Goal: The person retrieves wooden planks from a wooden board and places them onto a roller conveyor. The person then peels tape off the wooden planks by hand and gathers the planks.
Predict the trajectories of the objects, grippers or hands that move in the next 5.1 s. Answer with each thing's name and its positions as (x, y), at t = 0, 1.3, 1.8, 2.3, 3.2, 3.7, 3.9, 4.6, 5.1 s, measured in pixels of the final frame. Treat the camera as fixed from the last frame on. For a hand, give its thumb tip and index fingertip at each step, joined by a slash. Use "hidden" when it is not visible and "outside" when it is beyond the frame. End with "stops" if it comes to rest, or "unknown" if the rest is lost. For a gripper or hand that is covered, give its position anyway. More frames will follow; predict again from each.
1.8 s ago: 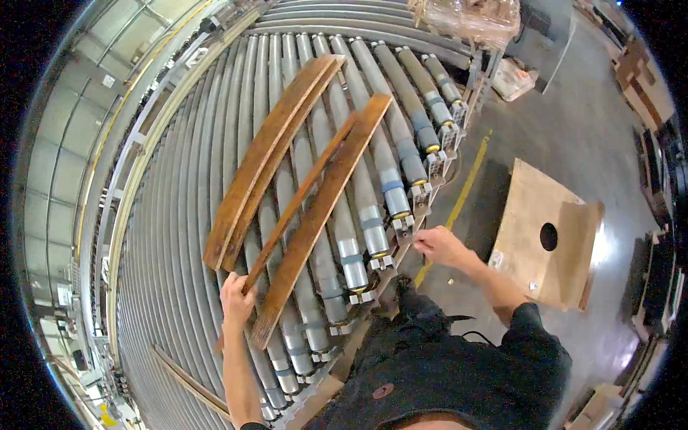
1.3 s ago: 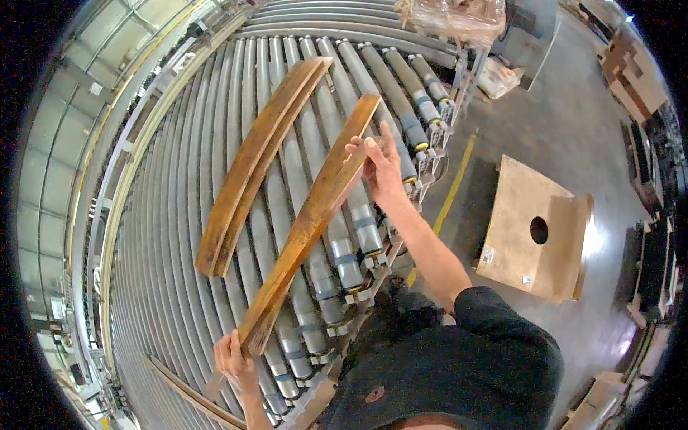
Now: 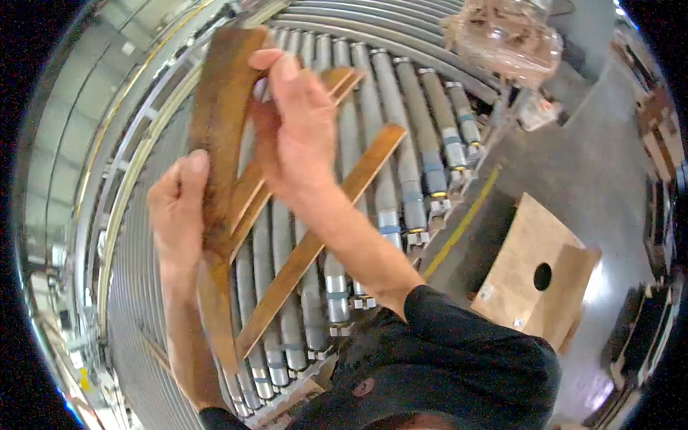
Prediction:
brown wooden plank: (218, 199) (83, 321) (102, 339) (110, 353) (167, 358) stops
brown wooden plank: (314, 241) (314, 241) (314, 241) (314, 241) (314, 241) (314, 233) (329, 243) (340, 253) (342, 252)
peeled brown tape strip: hidden (192, 323) (200, 333) (204, 353) (481, 246) (418, 168) (399, 190) (403, 219) (402, 216)
right hand: (287, 64)/(262, 63) (288, 344)/(277, 344) (126, 322)/(132, 312) (222, 357)/(223, 356) (498, 219)/(505, 205) (421, 151)/(420, 143) (396, 137)/(397, 126) (410, 153)/(412, 129) (413, 150)/(419, 131)

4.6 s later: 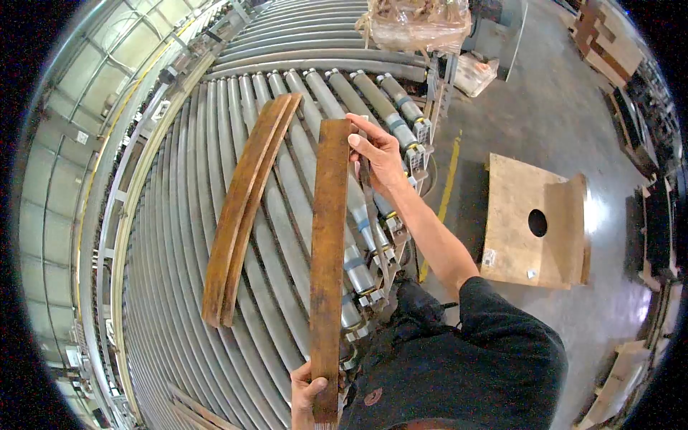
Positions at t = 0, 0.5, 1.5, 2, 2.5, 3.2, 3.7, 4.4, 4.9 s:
brown wooden plank: (328, 258) (328, 255) (320, 218) (318, 267) stops
brown wooden plank: (237, 202) (237, 202) (237, 202) (237, 202) (236, 190) (276, 243) (289, 263) (212, 328) (184, 364)
peeled brown tape strip: (368, 199) (366, 196) (483, 225) (432, 242) hidden hidden hidden hidden hidden
left hand: (327, 380)/(333, 362) (333, 384)/(334, 363) (317, 282)/(312, 260) (229, 243)/(210, 231) (222, 241)/(214, 228) (279, 363)/(249, 338) (324, 376)/(286, 359) (152, 261)/(170, 264) (115, 320)/(121, 323)
right hand: (352, 139)/(348, 120) (354, 136)/(354, 119) (513, 180)/(539, 158) (420, 248)/(426, 241) (442, 198)/(440, 191) (264, 203)/(261, 195) (287, 151)/(289, 137) (156, 240)/(156, 233) (369, 221)/(357, 207)

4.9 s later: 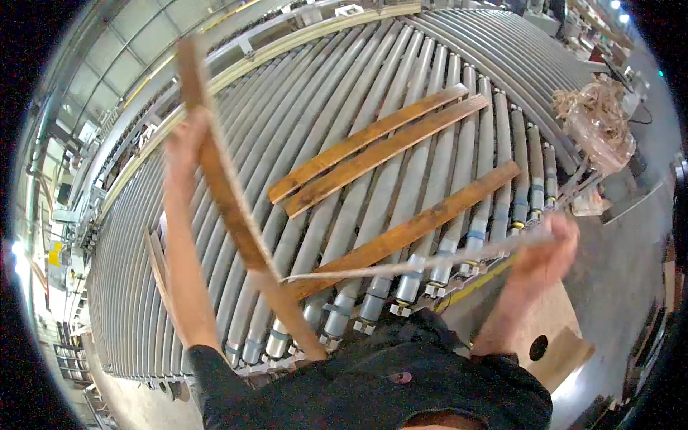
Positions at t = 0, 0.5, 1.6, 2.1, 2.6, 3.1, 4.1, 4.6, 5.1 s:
brown wooden plank: (237, 215) (390, 286) (129, 315) (190, 316) (178, 271) stops
brown wooden plank: (385, 149) (385, 149) (385, 149) (385, 149) (387, 149) (416, 194) (414, 161) (338, 169) (223, 226)
bunch of peeled tape strips: (430, 263) (516, 271) hidden (552, 249) (514, 224) (499, 157) (492, 162) (471, 55) (610, 309)
left hand: (205, 118)/(203, 127) (387, 305)/(379, 287) (107, 267)/(99, 267) (184, 281)/(168, 275) (350, 176)/(356, 150) (318, 307)/(321, 298) (354, 317)/(354, 304) outside (193, 63)/(190, 69)
right hand: (572, 238)/(562, 225) (576, 130)/(552, 145) (536, 284)/(534, 276) (566, 244)/(564, 232) (531, 210)/(527, 206) (524, 116)/(513, 111) (521, 116)/(495, 114) (434, 51)/(434, 67) (624, 288)/(623, 279)

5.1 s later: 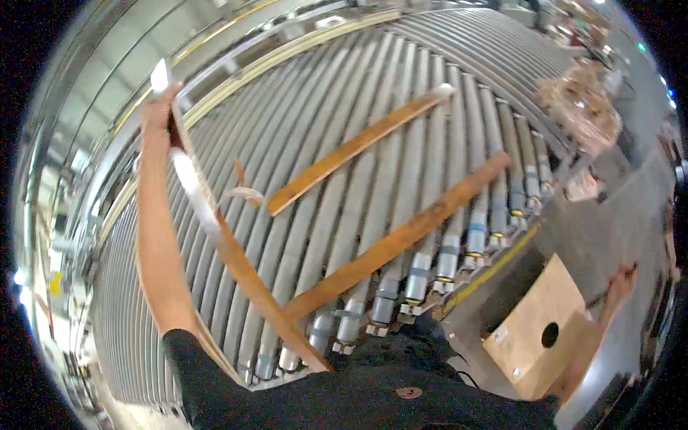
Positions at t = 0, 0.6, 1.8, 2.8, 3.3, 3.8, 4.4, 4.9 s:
brown wooden plank: (226, 242) (246, 267) (138, 310) hidden hidden hidden hidden hidden
brown wooden plank: (355, 145) (355, 145) (355, 145) (355, 150) (391, 209) (340, 237) (222, 267) (342, 272)
bunch of peeled tape strips: (618, 282) (293, 187) (589, 253) (532, 213) (490, 127) (466, 148) (531, 298) (537, 247)
left hand: (186, 79)/(182, 85) (256, 152)/(250, 154) (134, 276)/(128, 279) (336, 183)/(332, 187) (353, 336)/(354, 322) (390, 193)/(389, 165) (167, 123)/(180, 127) (339, 323)/(325, 312)
right hand: (629, 259)/(627, 251) (259, 187)/(256, 189) (561, 245)/(559, 251) (528, 186)/(519, 186) (478, 92)/(465, 96) (435, 128)/(415, 132) (546, 278)/(539, 277) (567, 208)/(560, 200)

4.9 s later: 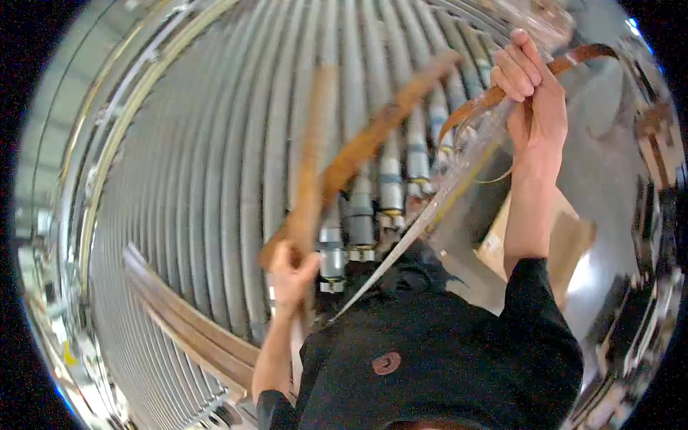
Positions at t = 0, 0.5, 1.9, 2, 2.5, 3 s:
brown wooden plank: (353, 156) (353, 156) (342, 157) (358, 169) (515, 308) (546, 322)
brown wooden plank: (306, 204) (144, 348) hidden hidden hidden hidden
bunch of peeled tape strips: (511, 91) (579, 261) hidden hidden hidden hidden
left hand: (317, 256)/(298, 249) (98, 288)/(101, 291) (286, 274)/(284, 255) (301, 308)/(296, 295) (474, 388)/(482, 374) (544, 365)/(539, 358)
right hand: (529, 45)/(517, 34) (601, 290)/(597, 287) (400, 280)/(404, 261) (438, 295)/(442, 268) (555, 336)/(551, 329) (582, 340)/(576, 335)

